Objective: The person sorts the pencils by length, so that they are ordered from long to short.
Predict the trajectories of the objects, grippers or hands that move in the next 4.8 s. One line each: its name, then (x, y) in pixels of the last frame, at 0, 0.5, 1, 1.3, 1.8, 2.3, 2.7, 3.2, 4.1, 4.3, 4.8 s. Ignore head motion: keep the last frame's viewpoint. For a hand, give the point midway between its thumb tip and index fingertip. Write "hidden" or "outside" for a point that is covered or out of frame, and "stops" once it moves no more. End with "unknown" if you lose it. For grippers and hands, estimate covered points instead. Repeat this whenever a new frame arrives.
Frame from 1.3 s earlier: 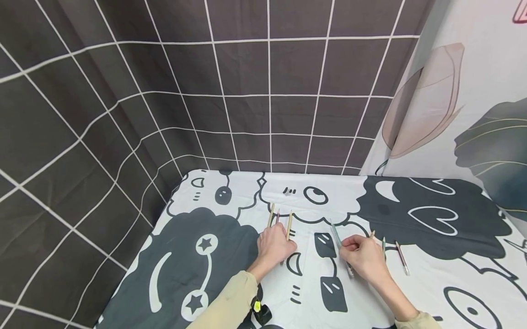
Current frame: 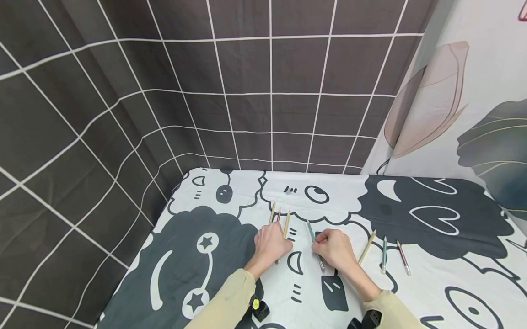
long teal pencil: (315, 245) (310, 244) (307, 244) (302, 244) (298, 245) (295, 246) (292, 247) stops
right hand: (322, 246) (315, 246) (312, 245) (308, 245) (303, 247) (301, 247) (298, 249) (296, 249) (295, 249) (295, 249) (300, 247)

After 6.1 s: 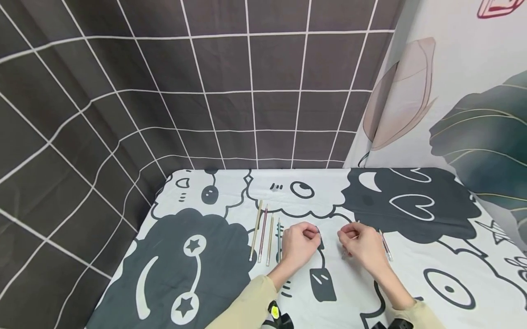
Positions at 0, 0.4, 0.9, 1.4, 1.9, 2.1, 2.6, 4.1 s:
left hand: (322, 236) (333, 235) (346, 237) (352, 238) stops
right hand: (345, 234) (367, 235) (379, 239) (379, 241) (378, 242) (378, 242) (377, 243) (375, 250)

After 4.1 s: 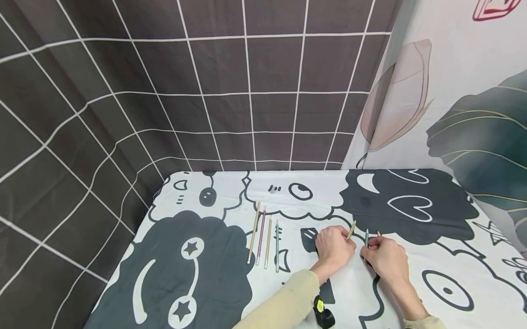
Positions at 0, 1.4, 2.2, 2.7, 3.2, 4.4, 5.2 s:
shorter yellow pencil: (348, 239) (327, 232) (309, 237) (301, 240) (293, 242) (287, 244) (288, 245)
short teal pencil: (366, 246) (364, 246) (349, 248) (341, 248) (324, 248) (309, 249) (299, 251)
left hand: (354, 241) (332, 237) (313, 239) (304, 242) (297, 246) (289, 246) (288, 246)
right hand: (374, 252) (370, 255) (357, 250) (349, 251) (333, 252) (315, 251) (305, 255)

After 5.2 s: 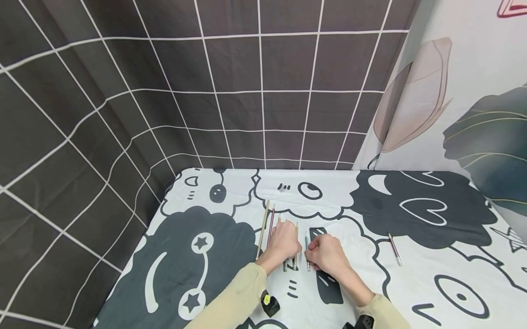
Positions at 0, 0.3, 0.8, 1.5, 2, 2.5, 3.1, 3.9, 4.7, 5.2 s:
left hand: (296, 245) (297, 246) (297, 248) (297, 248) (292, 244) (279, 234) (262, 228) stops
right hand: (313, 254) (311, 253) (310, 252) (310, 254) (328, 244) (367, 236) (405, 240) (407, 247) (402, 249) (395, 251)

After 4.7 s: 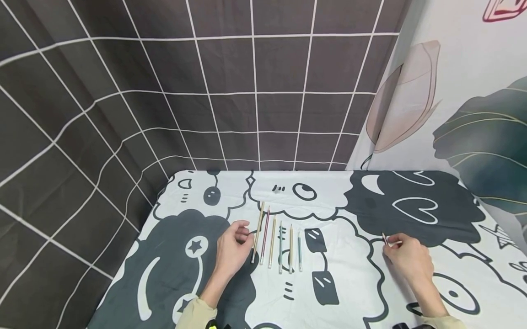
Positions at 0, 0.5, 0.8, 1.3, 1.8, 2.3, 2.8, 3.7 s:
short red pencil: (389, 248) (381, 249) (372, 249) (353, 249) (337, 250) (322, 251) (315, 251) (309, 253)
right hand: (395, 248) (388, 250) (379, 250) (360, 251) (343, 251) (327, 253) (321, 253) (314, 252)

